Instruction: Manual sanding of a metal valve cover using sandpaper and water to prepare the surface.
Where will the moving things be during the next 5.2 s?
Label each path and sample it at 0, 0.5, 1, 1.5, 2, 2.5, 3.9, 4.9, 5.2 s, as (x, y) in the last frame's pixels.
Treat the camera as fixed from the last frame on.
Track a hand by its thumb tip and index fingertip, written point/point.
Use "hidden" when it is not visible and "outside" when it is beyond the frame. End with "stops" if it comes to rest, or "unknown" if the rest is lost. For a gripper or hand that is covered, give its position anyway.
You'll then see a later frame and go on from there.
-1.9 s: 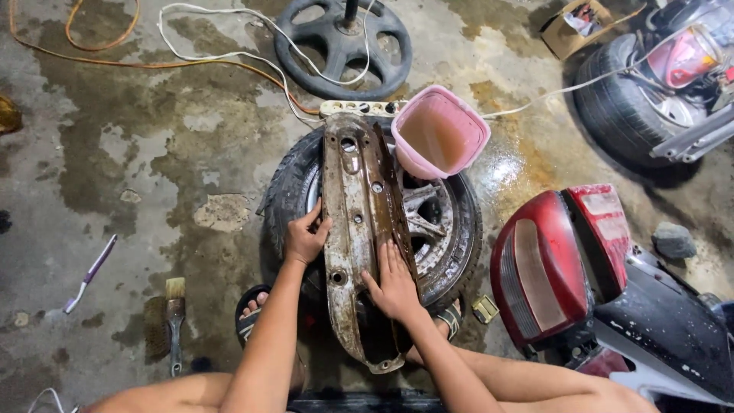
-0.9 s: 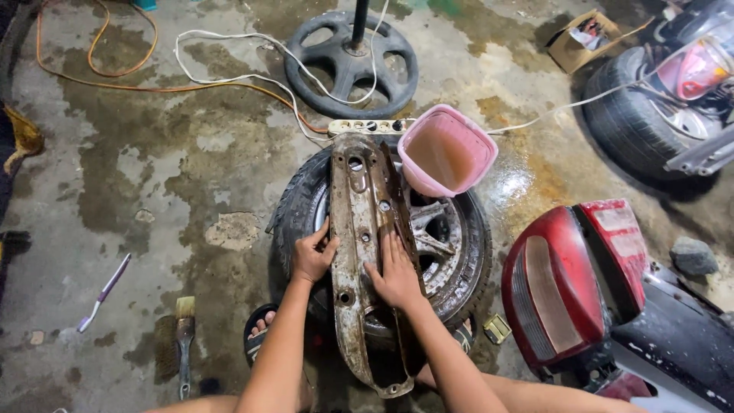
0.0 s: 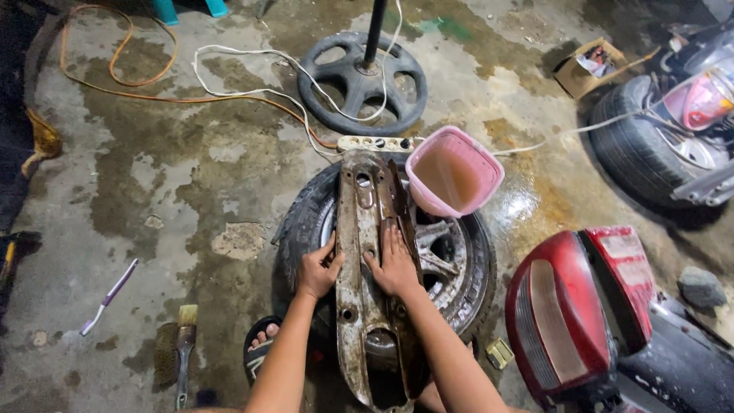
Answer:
small piece of dark sandpaper: (391, 225) (388, 209) (408, 287) (403, 286) (394, 214) (398, 227) (399, 255) (396, 223) (402, 282)
stained metal valve cover: (376, 281) (375, 265) (378, 269) (379, 277) (381, 274) (381, 276) (377, 275) (378, 274) (381, 279)
left hand: (344, 257)/(336, 234) (341, 251)/(334, 233) (352, 266)/(336, 234) (343, 275)/(337, 238) stops
right hand: (364, 254)/(387, 230) (364, 231)/(385, 213) (380, 317)/(404, 284) (374, 322)/(398, 285) (364, 243)/(391, 216) (368, 263)/(394, 233) (370, 287)/(396, 255) (367, 251)/(393, 226) (376, 318)/(404, 284)

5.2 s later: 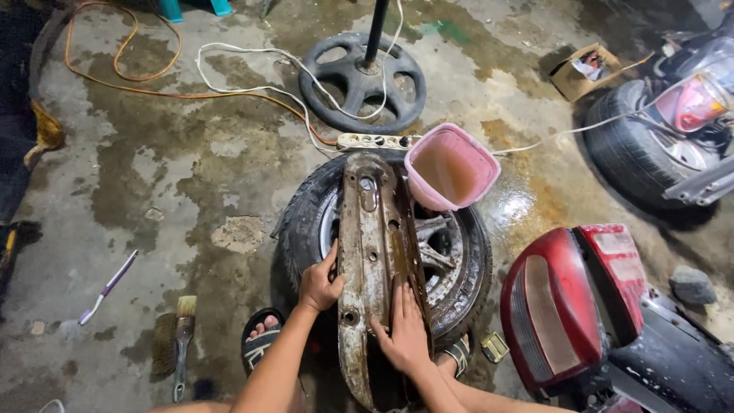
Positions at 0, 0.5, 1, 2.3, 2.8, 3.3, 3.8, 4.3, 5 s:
small piece of dark sandpaper: (400, 285) (393, 230) (393, 232) (390, 210) (396, 277) (395, 243) (390, 206) (397, 270) (402, 274)
stained metal valve cover: (380, 281) (374, 273) (378, 271) (377, 265) (377, 283) (377, 283) (378, 275) (378, 285) (380, 284)
right hand: (374, 320)/(402, 287) (366, 259)/(393, 233) (368, 268)/(393, 239) (365, 234)/(390, 210) (369, 310)/(396, 275) (366, 279)/(391, 247) (360, 236)/(386, 209) (366, 307)/(391, 269) (375, 306)/(401, 274)

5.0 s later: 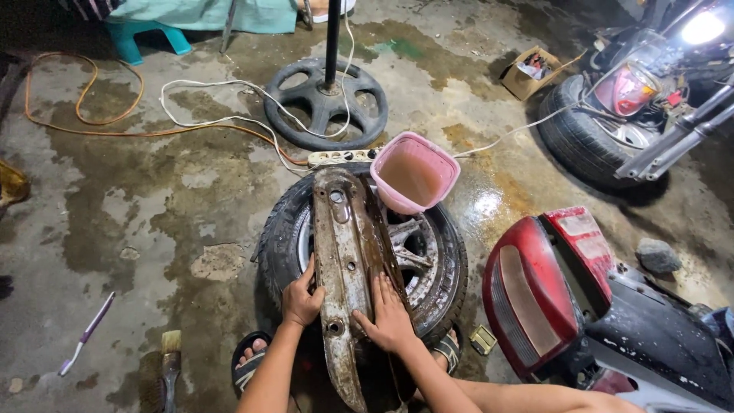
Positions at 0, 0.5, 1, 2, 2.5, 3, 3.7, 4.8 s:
small piece of dark sandpaper: (380, 276) (372, 236) (365, 218) (370, 252) (363, 222) (376, 265) (374, 244) (382, 271)
stained metal valve cover: (358, 289) (356, 275) (352, 266) (355, 285) (353, 276) (358, 280) (358, 275) (359, 281)
right hand: (356, 312)/(378, 277) (348, 265)/(372, 239) (343, 245)/(365, 220) (349, 283)/(371, 253) (343, 248)/(363, 224) (357, 295)/(377, 263) (350, 281)/(371, 249) (355, 315)/(378, 274)

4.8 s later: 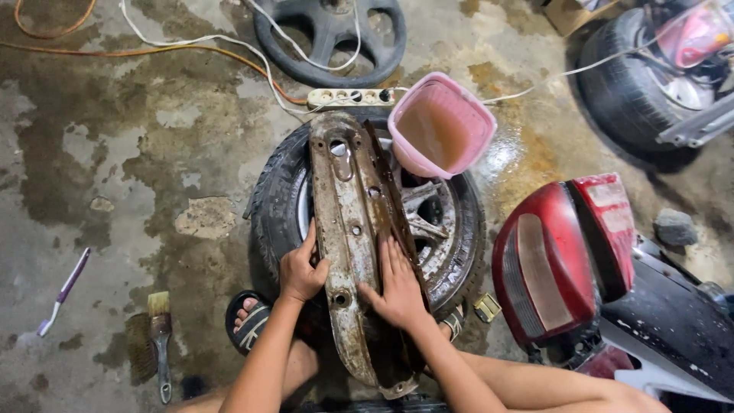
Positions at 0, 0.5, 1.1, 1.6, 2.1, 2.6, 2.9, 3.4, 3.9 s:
small piece of dark sandpaper: (388, 241) (392, 261) (378, 201) (372, 189) (391, 269) (382, 210) (372, 181) (375, 193) (394, 257)
right hand: (358, 286)/(383, 242) (367, 298)/(388, 259) (344, 236)/(374, 204) (333, 231)/(368, 189) (365, 309)/(391, 270) (354, 244)/(383, 214) (345, 210)/(373, 180) (343, 226)/(371, 195) (368, 294)/(392, 258)

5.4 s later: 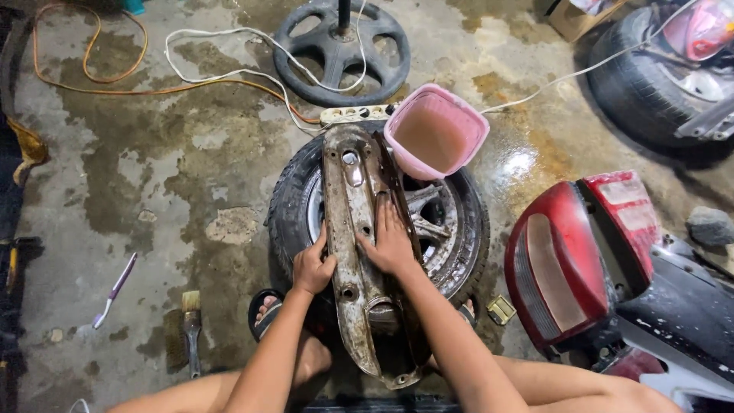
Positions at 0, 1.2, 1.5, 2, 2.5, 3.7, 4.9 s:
small piece of dark sandpaper: (384, 203) (382, 200) (390, 239) (380, 191) (393, 237) (388, 216) (383, 205)
right hand: (354, 236)/(380, 204) (347, 231)/(380, 205) (360, 273)/(388, 242) (349, 221)/(380, 194) (367, 270)/(395, 240) (360, 253)/(386, 221) (354, 240)/(382, 208)

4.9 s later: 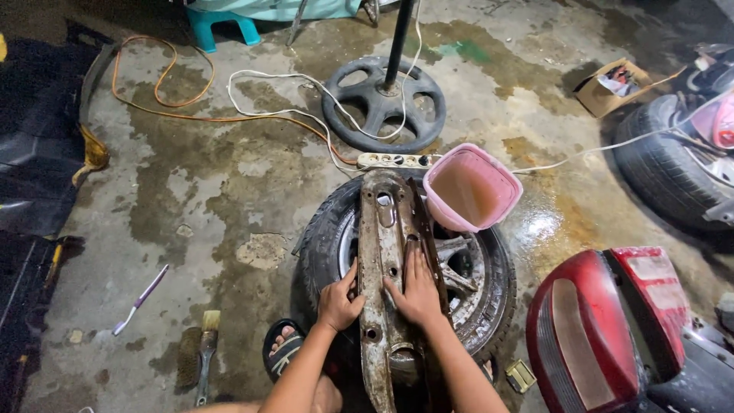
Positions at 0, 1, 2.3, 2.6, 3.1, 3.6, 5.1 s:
small piece of dark sandpaper: (413, 249) (420, 264) (416, 254) (405, 207) (422, 287) (408, 208) (404, 204)
stained metal valve cover: (398, 293) (399, 289) (399, 295) (397, 290) (400, 290) (401, 283) (396, 275)
right hand: (382, 281)/(411, 252) (387, 300)/(417, 268) (384, 289)/(412, 255) (377, 238)/(403, 212) (395, 323)/(421, 287) (382, 239)/(405, 212) (375, 234)/(400, 205)

